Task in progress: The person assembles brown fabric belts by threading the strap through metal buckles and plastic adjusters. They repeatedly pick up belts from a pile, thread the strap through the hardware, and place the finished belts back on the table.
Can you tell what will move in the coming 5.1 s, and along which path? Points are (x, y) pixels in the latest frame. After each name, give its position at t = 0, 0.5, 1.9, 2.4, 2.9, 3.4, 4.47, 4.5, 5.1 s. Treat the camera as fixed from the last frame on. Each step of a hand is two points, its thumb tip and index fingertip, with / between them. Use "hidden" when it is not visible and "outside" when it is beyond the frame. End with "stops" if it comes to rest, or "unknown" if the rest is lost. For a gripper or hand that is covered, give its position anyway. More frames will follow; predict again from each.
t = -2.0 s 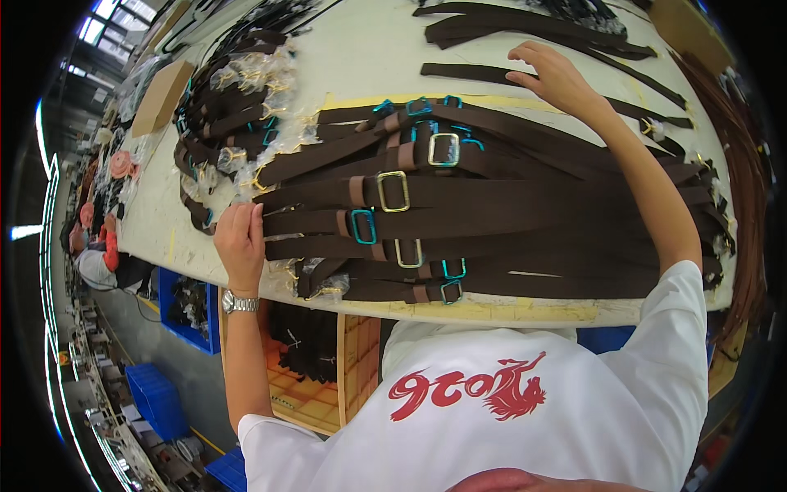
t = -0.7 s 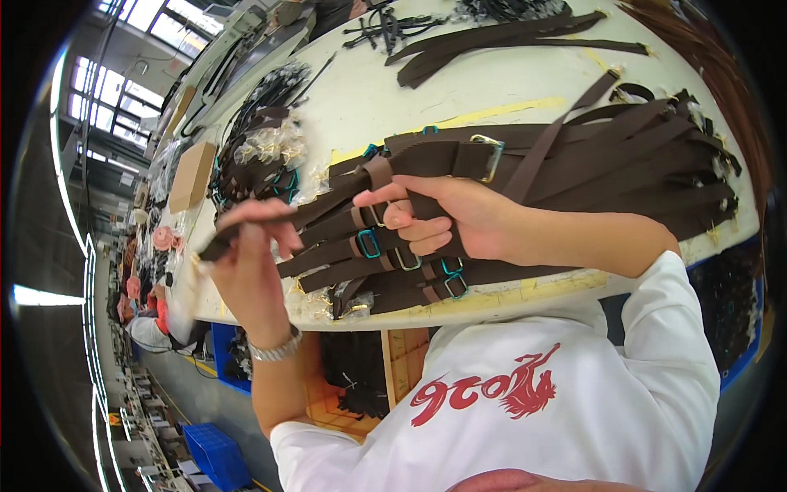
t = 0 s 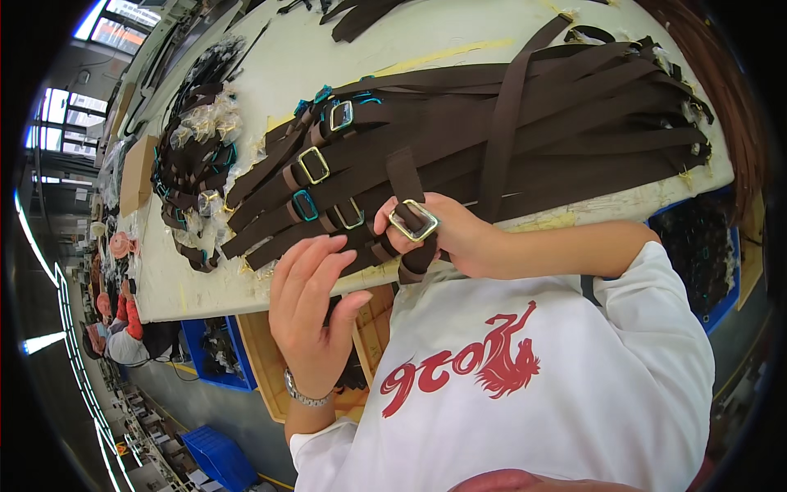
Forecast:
long brown fabric strap: (496, 166) (483, 198) (472, 199) (499, 207) (484, 219) (490, 232) (500, 235) (500, 235) (500, 225)
short brown strap with gold buckle: (412, 240) (399, 252) (390, 285) (379, 305) (400, 294) (424, 308) stops
left hand: (369, 288)/(350, 254) (426, 261)/(394, 222) (413, 308)/(370, 264) (395, 324)/(368, 276) (407, 317)/(391, 271) (425, 333)/(418, 288) (433, 336)/(427, 293) stops
right hand: (388, 209)/(383, 230) (382, 218)/(377, 234) (392, 273)/(408, 272) (421, 276)/(418, 297) (409, 278)/(419, 307) (427, 303)/(442, 328) (436, 312)/(442, 333) (436, 310)/(442, 331) (441, 307)/(454, 323)

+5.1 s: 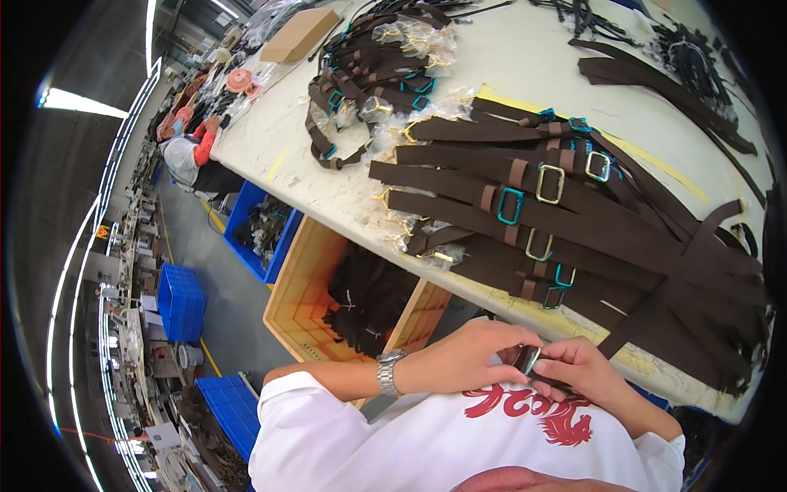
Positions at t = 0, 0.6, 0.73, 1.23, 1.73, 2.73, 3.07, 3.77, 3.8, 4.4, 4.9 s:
long brown fabric strap: (617, 338) (618, 319) (612, 333) (622, 353) (621, 351) (658, 332) (637, 347) (620, 367) (620, 367) (609, 371) (607, 366)
short brown strap with gold buckle: (525, 359) (539, 366) (536, 374) (543, 380) (533, 373) (546, 357) (518, 360) (514, 374) (515, 373) (513, 381) (513, 382)
left hand: (520, 382)/(539, 349) (525, 389)/(563, 351) (519, 398)/(562, 357) (520, 402)/(519, 379) (545, 350)/(526, 360) (527, 365)/(537, 348) (497, 353)/(503, 347) (494, 371)/(493, 366) (494, 371)/(493, 367) (502, 382)/(499, 381) (499, 382)/(499, 376)
right hand: (536, 365)/(533, 384) (544, 361)/(542, 327) (539, 389)/(524, 364) (538, 394)/(536, 366) (537, 400)/(535, 372) (552, 388)/(545, 349) (533, 374)/(528, 357) (527, 385)/(517, 376) (527, 385)/(518, 377) (529, 390)/(526, 361) (519, 401)/(524, 365)

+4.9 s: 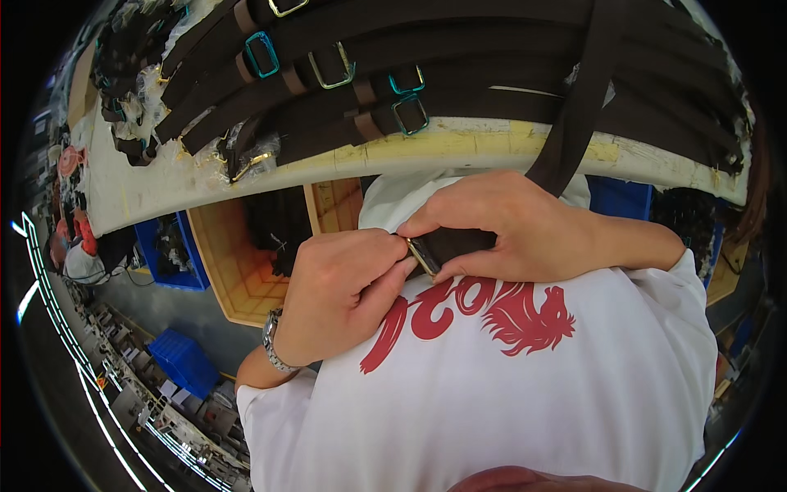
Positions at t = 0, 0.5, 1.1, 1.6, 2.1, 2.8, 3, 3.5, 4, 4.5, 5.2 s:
long brown fabric strap: (550, 175) (555, 163) (557, 163) (553, 163) (556, 167) (545, 164) (539, 150) (407, 118) (436, 109) (602, 50) (605, 108)
short brown strap with gold buckle: (422, 256) (418, 232) (426, 231) (431, 242) (427, 236) (427, 283) (416, 279) (421, 178) (491, 127) (384, 42) (477, 94)
left hand: (405, 264)/(402, 255) (408, 246)/(405, 238) (405, 236)/(409, 222) (414, 251)/(414, 240) (415, 241)/(416, 224) (438, 270)/(431, 244) (456, 242)/(459, 208) (240, 256)/(307, 235) (292, 193)/(363, 176) (355, 135)/(360, 108) (434, 153)/(445, 143)
right hand: (447, 276)/(417, 230) (449, 259)/(420, 209) (447, 270)/(421, 205) (456, 276)/(430, 218) (456, 264)/(431, 213) (457, 307)/(431, 251) (446, 308)/(425, 240) (490, 186)/(453, 102) (545, 142)/(503, 44) (448, 90)/(421, 58) (429, 122)/(397, 134)

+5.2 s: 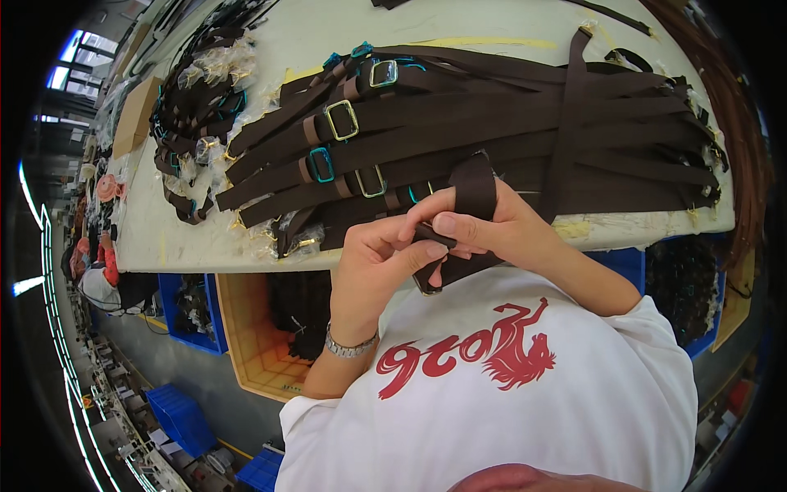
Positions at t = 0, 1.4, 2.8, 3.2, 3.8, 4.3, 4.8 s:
long brown fabric strap: (551, 197) (531, 201) (540, 225) (503, 246) (506, 264) (513, 236) (520, 236)
short brown strap with gold buckle: (465, 203) (456, 206) (406, 305) (412, 352) (429, 353) (430, 329) (404, 338)
left hand: (439, 245)/(446, 237) (449, 236)/(452, 232) (362, 297)/(370, 323) (393, 327)/(388, 331) (410, 356)/(404, 336) (424, 340)/(425, 317) (411, 384)/(416, 297)
right hand: (434, 224)/(415, 231) (457, 169)/(428, 220) (442, 311)/(442, 275) (450, 341)/(450, 330) (478, 360)/(486, 346) (450, 332)/(466, 318) (428, 335)/(466, 348)

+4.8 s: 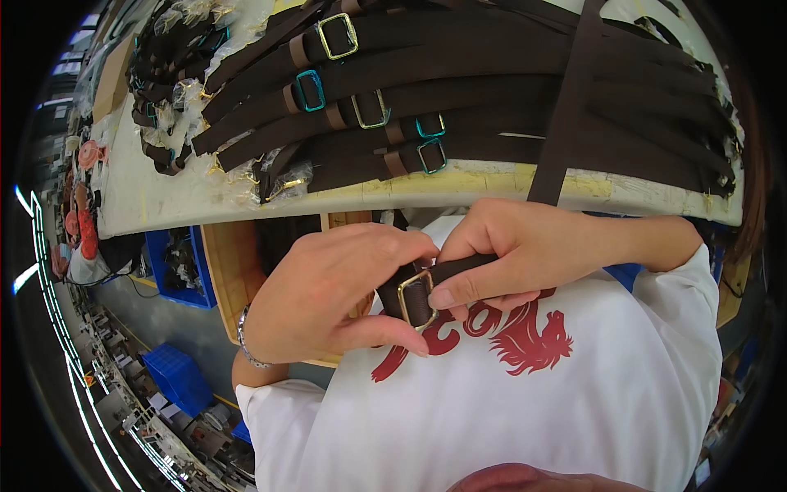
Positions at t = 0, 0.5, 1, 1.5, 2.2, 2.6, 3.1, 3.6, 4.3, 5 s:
long brown fabric strap: (546, 187) (555, 195) (552, 231) (514, 26) (570, 13) stops
short brown strap with gold buckle: (406, 296) (433, 291) (391, 271) (192, 116) (354, 1) stops
long brown fabric strap: hidden hidden hidden hidden hidden outside outside outside (609, 52) (594, 150)
short brown strap with teal buckle: hidden hidden hidden hidden hidden hidden hidden (167, 87) (119, 130) (332, 210)
left hand: (415, 356)/(424, 251) (431, 315)/(429, 265) (381, 292)/(367, 268) (159, 127)/(163, 154) (229, 44)/(224, 45) (210, 125)/(210, 125) (157, 86)/(158, 77) (157, 99)/(160, 81) (67, 143)/(65, 134) (193, 207)/(210, 204)
right hand: (439, 299)/(481, 315) (470, 288)/(511, 314) (546, 250)/(581, 249) unknown

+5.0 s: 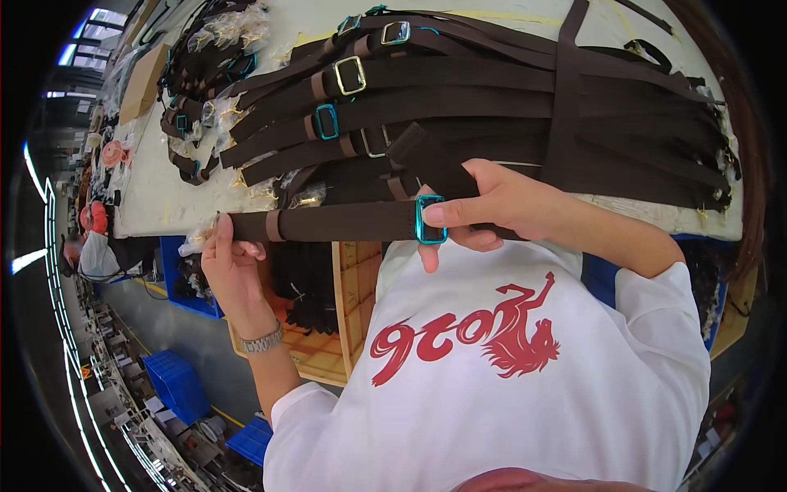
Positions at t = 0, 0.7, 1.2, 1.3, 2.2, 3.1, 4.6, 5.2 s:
long brown fabric strap: (559, 166) (542, 195) (564, 197) (566, 202) (566, 233) (564, 242) (606, 190) (560, 160)
short brown strap with teal buckle: (338, 223) (419, 252) (390, 231) (392, 234) (430, 260) (440, 275) (438, 263) (436, 281)
left hand: (217, 212)/(231, 212) (427, 280)/(415, 221) (409, 258)/(386, 198) (414, 262)/(390, 201) (441, 285)/(440, 229) (442, 297)/(444, 244) (221, 219)/(316, 255) (336, 285)/(347, 273)
right hand: (426, 218)/(440, 236) (417, 258)/(429, 258) (463, 211)/(464, 241) (464, 232)/(470, 251) (451, 261)/(450, 283) (455, 278)/(463, 296) (480, 299)/(454, 255) (470, 299)/(417, 278)

